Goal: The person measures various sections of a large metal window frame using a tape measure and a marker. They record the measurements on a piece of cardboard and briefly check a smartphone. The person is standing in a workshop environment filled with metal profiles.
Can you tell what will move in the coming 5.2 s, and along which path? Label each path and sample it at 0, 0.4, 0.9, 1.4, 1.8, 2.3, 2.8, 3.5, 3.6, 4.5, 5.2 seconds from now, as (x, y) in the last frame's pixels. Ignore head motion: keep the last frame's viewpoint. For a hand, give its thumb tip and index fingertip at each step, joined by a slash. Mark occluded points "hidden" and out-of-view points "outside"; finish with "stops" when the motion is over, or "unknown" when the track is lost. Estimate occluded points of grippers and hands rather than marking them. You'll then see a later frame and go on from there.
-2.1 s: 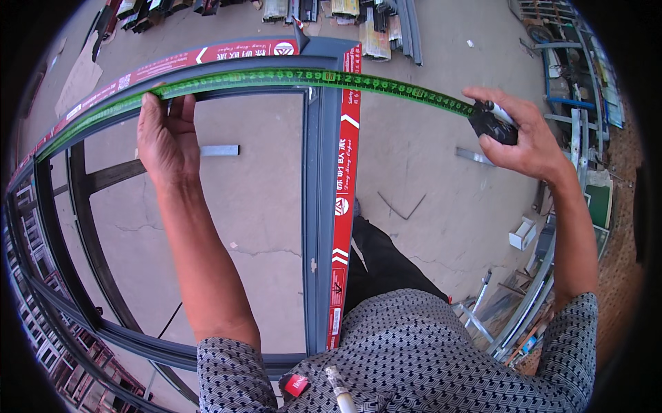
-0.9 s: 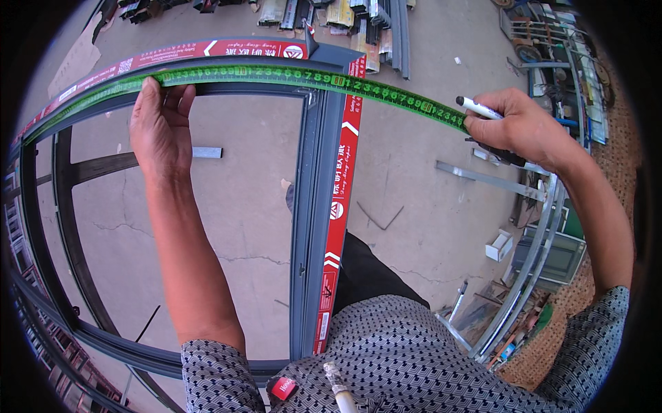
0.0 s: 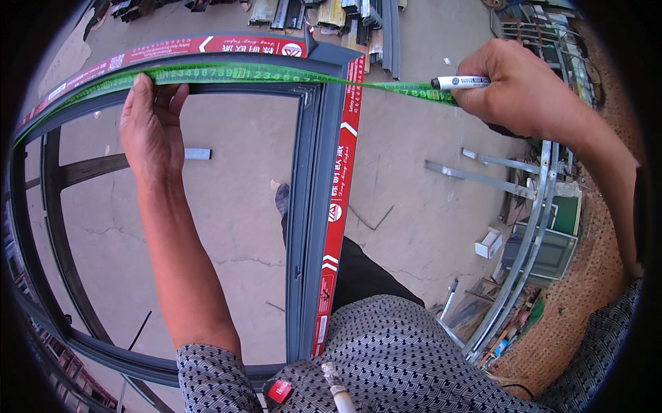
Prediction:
green tape measure with black case: (279, 74) (279, 77) (278, 80) (284, 84) (284, 87) (237, 68) (163, 80) (170, 81) (190, 79) (280, 73) (282, 72)
white marker with black cap: (460, 83) (457, 80) (438, 59) (433, 61) (432, 65) (434, 52) (447, 68) (440, 62) (434, 62) (430, 61) (427, 56)
left hand: (140, 78)/(154, 68) (140, 78)/(155, 68) (138, 82)/(153, 69) (141, 83)/(156, 71) (142, 85)/(158, 72) (146, 77)/(167, 71) (152, 76)/(175, 75) (147, 86)/(170, 83) (144, 86)/(165, 87) (136, 86)/(153, 75) (137, 86)/(152, 75)
right hand: (472, 95)/(477, 100) (476, 84)/(479, 89) (479, 69)/(488, 74) (493, 65)/(496, 67) (490, 70)/(499, 71) (466, 34)/(473, 39) (471, 58)/(475, 59) (470, 60)/(473, 57) (469, 57)/(474, 56) (484, 65)/(498, 71) (481, 55)/(491, 59)

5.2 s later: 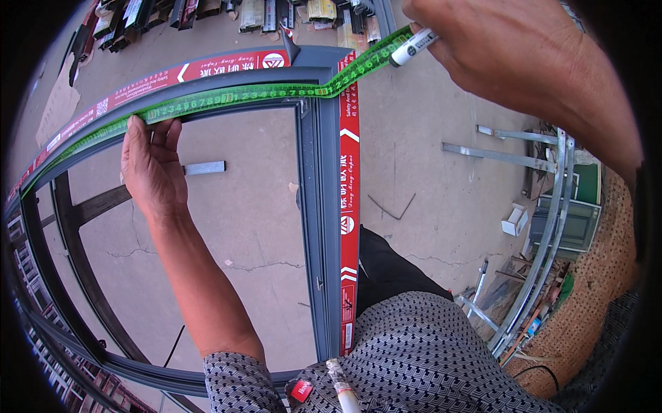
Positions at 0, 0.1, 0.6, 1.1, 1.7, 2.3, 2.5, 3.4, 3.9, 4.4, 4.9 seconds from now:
green tape measure with black case: (264, 92) (266, 91) (264, 92) (264, 91) (257, 91) (240, 128) (253, 191) (163, 342) (159, 377) (223, 389) (269, 396)
white marker with black cap: (413, 47) (415, 48) (414, 48) (413, 48) (410, 49) (474, 113) (495, 165) (408, 292) (378, 341) (443, 290) (411, 336)
left hand: (132, 123)/(145, 109) (133, 120)/(147, 107) (133, 120)/(147, 108) (133, 119)/(147, 107) (133, 118)/(148, 106) (117, 164)/(130, 147) (117, 224)/(132, 204) (347, 319)/(358, 300) (286, 388)/(300, 372) outside/(192, 407) (242, 410)/(247, 402)
right hand: (472, 37)/(485, 39) (479, 42)/(493, 46) (490, 42)/(504, 50) (482, 25)/(498, 36) (474, 44)/(487, 47) (497, 112)/(495, 103) (505, 172)/(500, 161) (403, 302)/(402, 292) (369, 350)/(378, 339) (434, 299)/(440, 291) (408, 342)/(412, 335)

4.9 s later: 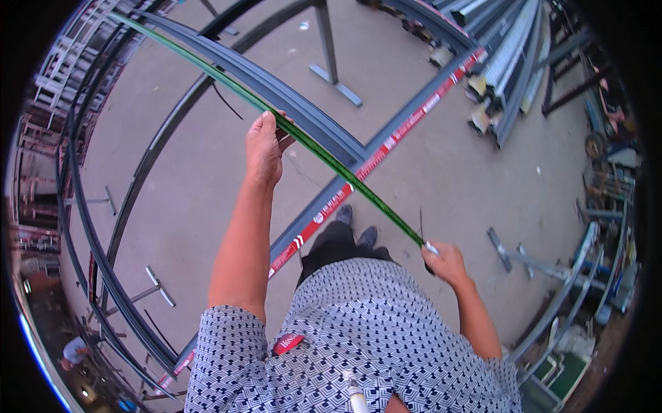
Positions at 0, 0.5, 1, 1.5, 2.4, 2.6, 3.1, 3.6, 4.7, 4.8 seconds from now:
green tape measure with black case: (300, 135) (301, 130) (272, 89) (258, 71) (268, 72) (262, 70) (260, 71) (262, 71) (255, 67) (255, 68)
white marker with black cap: (431, 249) (409, 239) (445, 255) (456, 259) (418, 211) (418, 211) (448, 244) (446, 241) (444, 231) (444, 231)
left hand: (268, 111)/(282, 115) (293, 119)/(304, 124) (268, 81)/(278, 85) (242, 58)/(250, 59) (261, 63)/(271, 66) (255, 60)/(266, 62) (244, 57)/(252, 59) (245, 57)/(253, 58) (241, 54)/(248, 56) (241, 54)/(248, 56)
right hand: (427, 250)/(430, 255) (407, 242)/(409, 241) (443, 254)/(445, 252) (449, 256)/(455, 248) (417, 213)/(420, 217) (417, 211)/(419, 214) (440, 239)/(445, 236) (440, 237)/(445, 231) (437, 229)/(442, 220) (437, 229)/(442, 220)

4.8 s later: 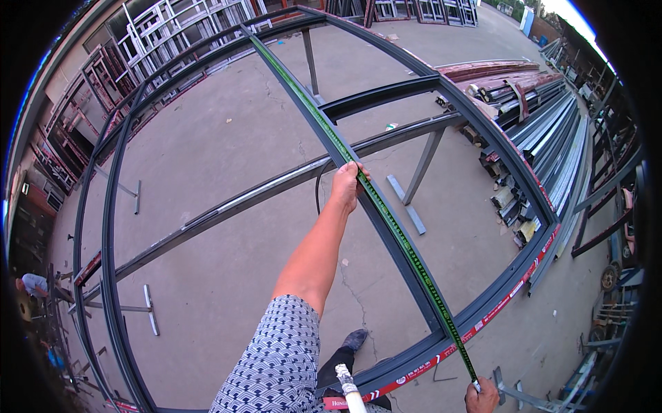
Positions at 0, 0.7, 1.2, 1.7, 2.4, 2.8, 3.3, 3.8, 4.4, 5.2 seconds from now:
green tape measure with black case: (369, 189) (368, 189) (367, 187) (366, 187) (365, 185) (359, 181) (401, 244) (411, 280) (416, 289) (411, 289)
white marker with black cap: (477, 386) (475, 385) (475, 385) (475, 384) (474, 382) (472, 383) (469, 384) (465, 383) stops
left hand: (354, 160)/(361, 167) (353, 159)/(359, 165) (351, 157)/(357, 164) (350, 156)/(356, 162) (349, 155)/(355, 161) (347, 155)/(351, 159) (337, 147)/(339, 151) (323, 136)/(330, 141) (325, 135)/(334, 139) (321, 129)/(328, 133)

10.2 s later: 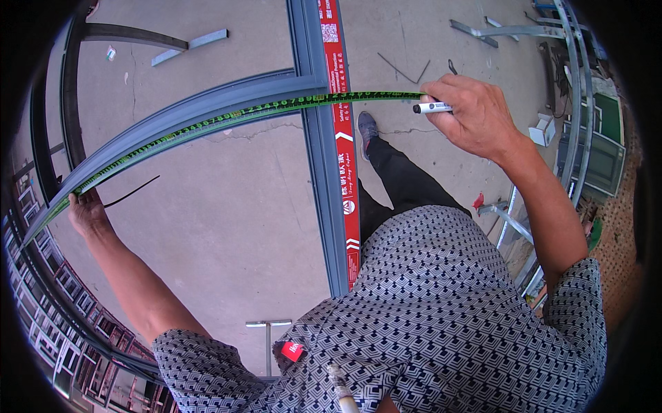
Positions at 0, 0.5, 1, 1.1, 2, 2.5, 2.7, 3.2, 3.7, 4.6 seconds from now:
green tape measure with black case: (231, 117) (227, 117) (222, 120) (223, 120) (221, 119) (218, 125) (206, 122) (102, 181) (103, 179) (221, 123)
left hand: (70, 195)/(76, 183) (71, 195)/(75, 183) (71, 195)/(76, 182) (71, 196)/(75, 183) (72, 195)/(76, 184) (73, 197)/(77, 185) (73, 191)/(77, 179) (82, 182)/(86, 175) (84, 180)/(88, 174) (75, 195)/(79, 182)
right hand: (439, 110)/(436, 100) (437, 110)/(435, 100) (439, 111)/(435, 99) (439, 111)/(435, 99) (437, 110)/(435, 100) (437, 112)/(436, 102) (443, 108)/(441, 100) (437, 105)/(443, 103) (434, 102)/(430, 88) (436, 107)/(435, 100)

